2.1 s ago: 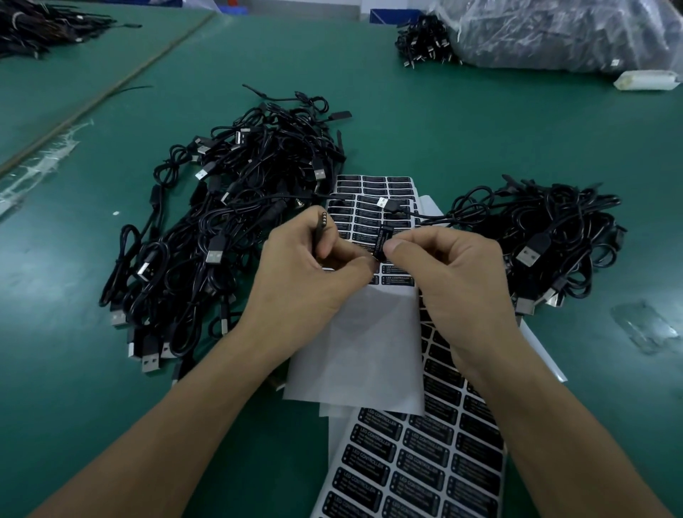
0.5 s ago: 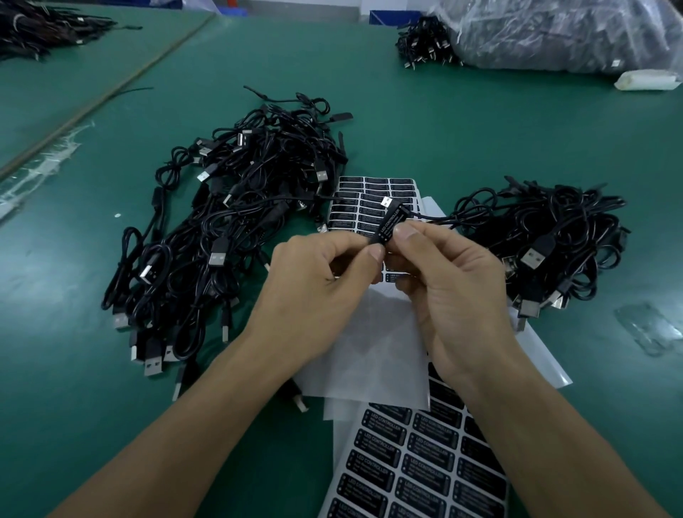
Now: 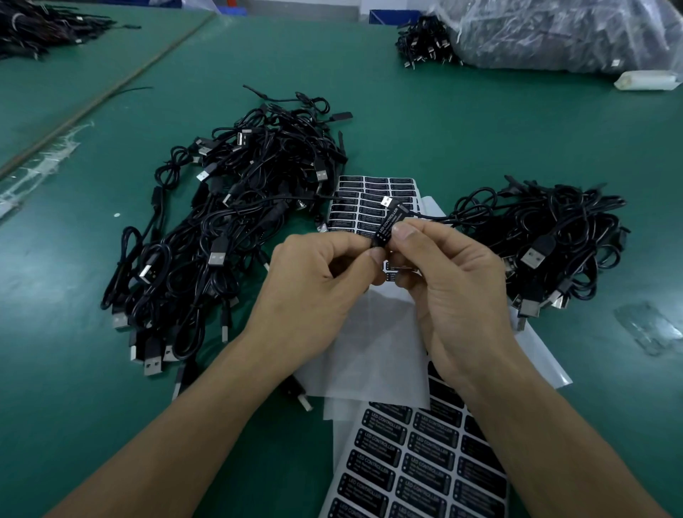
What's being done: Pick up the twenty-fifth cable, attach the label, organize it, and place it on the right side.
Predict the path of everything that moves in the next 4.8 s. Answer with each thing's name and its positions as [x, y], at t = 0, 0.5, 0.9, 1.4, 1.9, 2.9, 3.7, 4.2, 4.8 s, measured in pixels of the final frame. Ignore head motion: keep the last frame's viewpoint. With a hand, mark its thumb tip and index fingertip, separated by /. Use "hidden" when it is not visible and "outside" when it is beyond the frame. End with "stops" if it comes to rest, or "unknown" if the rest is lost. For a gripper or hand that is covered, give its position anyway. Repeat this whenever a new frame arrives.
left hand: [380, 246]/[385, 265] [383, 247]/[388, 268] [377, 236]/[393, 256] stops

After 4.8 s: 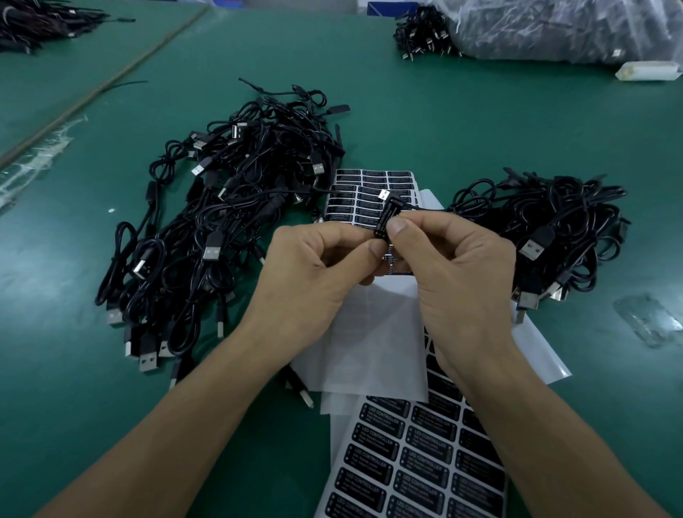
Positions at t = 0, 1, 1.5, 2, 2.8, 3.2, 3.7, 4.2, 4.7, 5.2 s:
left hand: [380, 243]/[392, 249] [377, 238]/[391, 245] [374, 238]/[391, 245] [378, 240]/[392, 231] [378, 242]/[382, 235] [378, 243]/[384, 235] [383, 247]/[386, 238] [381, 253]/[382, 239] [380, 261]/[384, 243] [373, 245]/[380, 247]
right hand: [390, 220]/[386, 221] [387, 226]/[386, 223] [377, 221]/[436, 204] [380, 224]/[392, 186] [401, 214]/[404, 193] [390, 223]/[441, 191] [387, 224]/[440, 209] [389, 224]/[438, 214] [389, 225]/[439, 215] [387, 226]/[438, 220]

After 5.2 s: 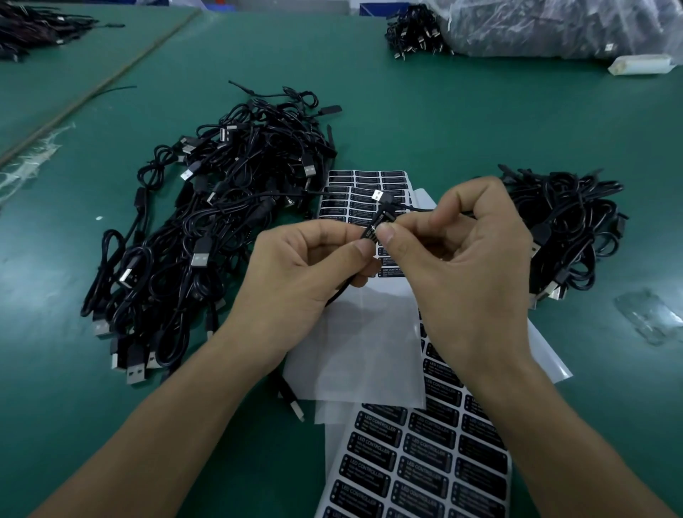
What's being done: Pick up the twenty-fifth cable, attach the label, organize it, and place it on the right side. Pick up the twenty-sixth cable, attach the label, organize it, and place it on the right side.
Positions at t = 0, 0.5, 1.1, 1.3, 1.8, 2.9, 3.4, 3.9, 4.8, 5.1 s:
black USB cable: [366, 235] [366, 235] [366, 236] [367, 236] [370, 236] [372, 236] [351, 229] [362, 223] [450, 224] [592, 176]
small black label: [379, 222] [379, 222] [379, 223] [379, 224] [380, 223] [380, 231] [366, 208] [380, 186] [504, 86] [620, 93]
left hand: [366, 245]/[374, 247] [369, 250]/[373, 245] [369, 247]/[372, 246] [371, 249]/[374, 247] [368, 247]/[373, 248] [374, 244]/[371, 253] [347, 224]/[364, 219] [355, 239]/[368, 235] [309, 199]/[311, 216] [269, 233]/[239, 197]
right hand: [380, 225]/[432, 218] [382, 225]/[428, 223] [381, 225]/[427, 220] [379, 224]/[425, 220] [381, 227]/[426, 227] [391, 209]/[382, 211] [354, 242]/[349, 215] [363, 233]/[363, 218] [480, 116]/[461, 145] [618, 110]/[604, 166]

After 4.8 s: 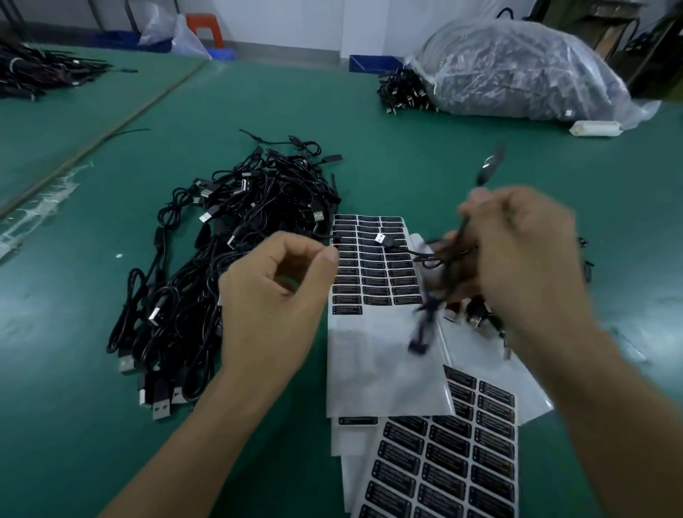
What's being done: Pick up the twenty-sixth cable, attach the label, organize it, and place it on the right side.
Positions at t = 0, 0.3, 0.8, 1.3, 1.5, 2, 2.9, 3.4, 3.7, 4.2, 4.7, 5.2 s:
black USB cable: [448, 272] [561, 232] hidden hidden hidden hidden hidden hidden hidden hidden hidden hidden
small black label: [490, 167] [578, 169] hidden hidden hidden hidden hidden hidden hidden hidden hidden hidden
black USB cable: hidden hidden [269, 256] [277, 248] [307, 237] [322, 244] [364, 279] [351, 284] [336, 276] [338, 280] [339, 284] [345, 289]
half-used label sheet: [380, 317] [380, 317] [380, 317] [380, 317] [380, 317] [380, 317] [381, 317] [389, 312] [387, 314] [387, 314] [387, 314] [391, 332]
left hand: [329, 248]/[331, 264] [285, 274]/[259, 241] [268, 269]/[257, 250] [252, 255]/[250, 252] [288, 232]/[282, 235] [302, 239]/[301, 240] [355, 273]/[346, 288] [354, 301]/[348, 300] [368, 308]/[343, 303] [384, 328]/[348, 305] [393, 331]/[354, 305] [393, 328]/[357, 312]
right hand: [471, 187]/[457, 209] [577, 182]/[570, 224] [356, 278]/[358, 297] [352, 319]/[351, 335] [366, 296]/[370, 266] [401, 269]/[395, 263] [366, 324]/[411, 268] [381, 319]/[406, 252] [385, 312]/[415, 257] [396, 314]/[410, 243] [383, 318]/[401, 236] [378, 306]/[390, 250]

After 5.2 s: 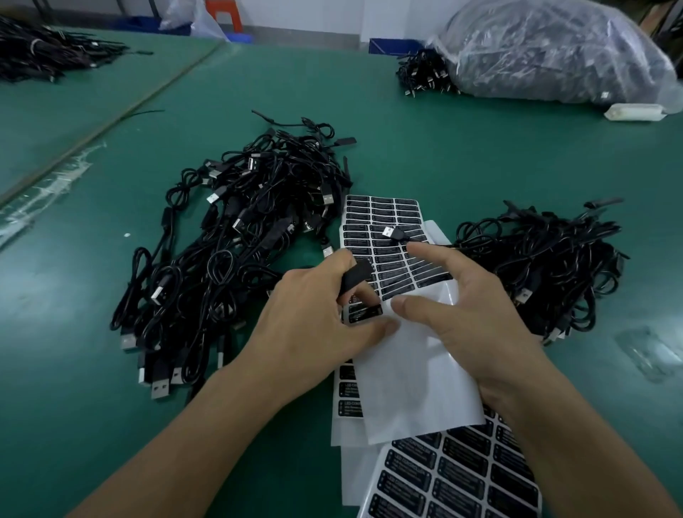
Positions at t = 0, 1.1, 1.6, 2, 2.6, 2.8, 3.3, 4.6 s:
black USB cable: [353, 277] [333, 264] [301, 247] [311, 249] [321, 254] [337, 255] [375, 281] [378, 274]
small black label: [365, 313] [374, 306] [371, 290] [380, 286] [390, 270] [398, 263] [441, 211] [393, 258]
left hand: [402, 319]/[365, 301] [365, 300]/[325, 296] [354, 277]/[313, 278] [360, 280]/[316, 282] [368, 283]/[323, 283] [377, 261]/[350, 290] [381, 281]/[377, 305] [388, 281]/[395, 288]
right hand: [388, 296]/[403, 237] [389, 297]/[408, 242] [375, 312]/[400, 258] [366, 297]/[382, 302] [390, 272]/[385, 283] [400, 263]/[395, 273] [397, 262]/[437, 216] [395, 262]/[389, 270]

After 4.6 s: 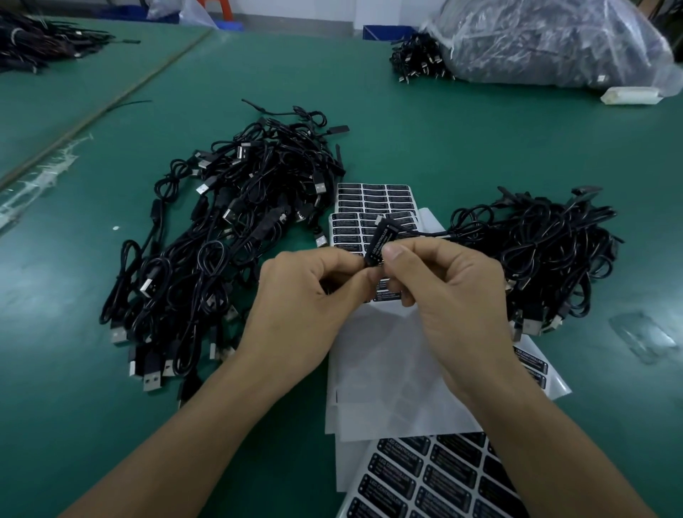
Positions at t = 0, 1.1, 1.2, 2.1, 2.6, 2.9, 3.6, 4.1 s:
black USB cable: [369, 260] [373, 261] [374, 261] [367, 255] [370, 262] [376, 259] [333, 309] [455, 264]
small black label: [382, 241] [382, 244] [383, 244] [380, 240] [389, 240] [363, 227] [285, 190] [417, 147]
left hand: [380, 267]/[386, 274] [387, 267]/[391, 277] [388, 268]/[390, 277] [359, 263]/[377, 276] [369, 266]/[382, 279] [384, 263]/[390, 277] [317, 192]/[318, 203] [282, 201]/[295, 212]
right hand: [386, 248]/[379, 256] [384, 244]/[378, 256] [384, 244]/[378, 256] [371, 247]/[387, 264] [372, 251]/[384, 230] [386, 239]/[378, 247] [309, 307]/[318, 247] [444, 188]/[449, 184]

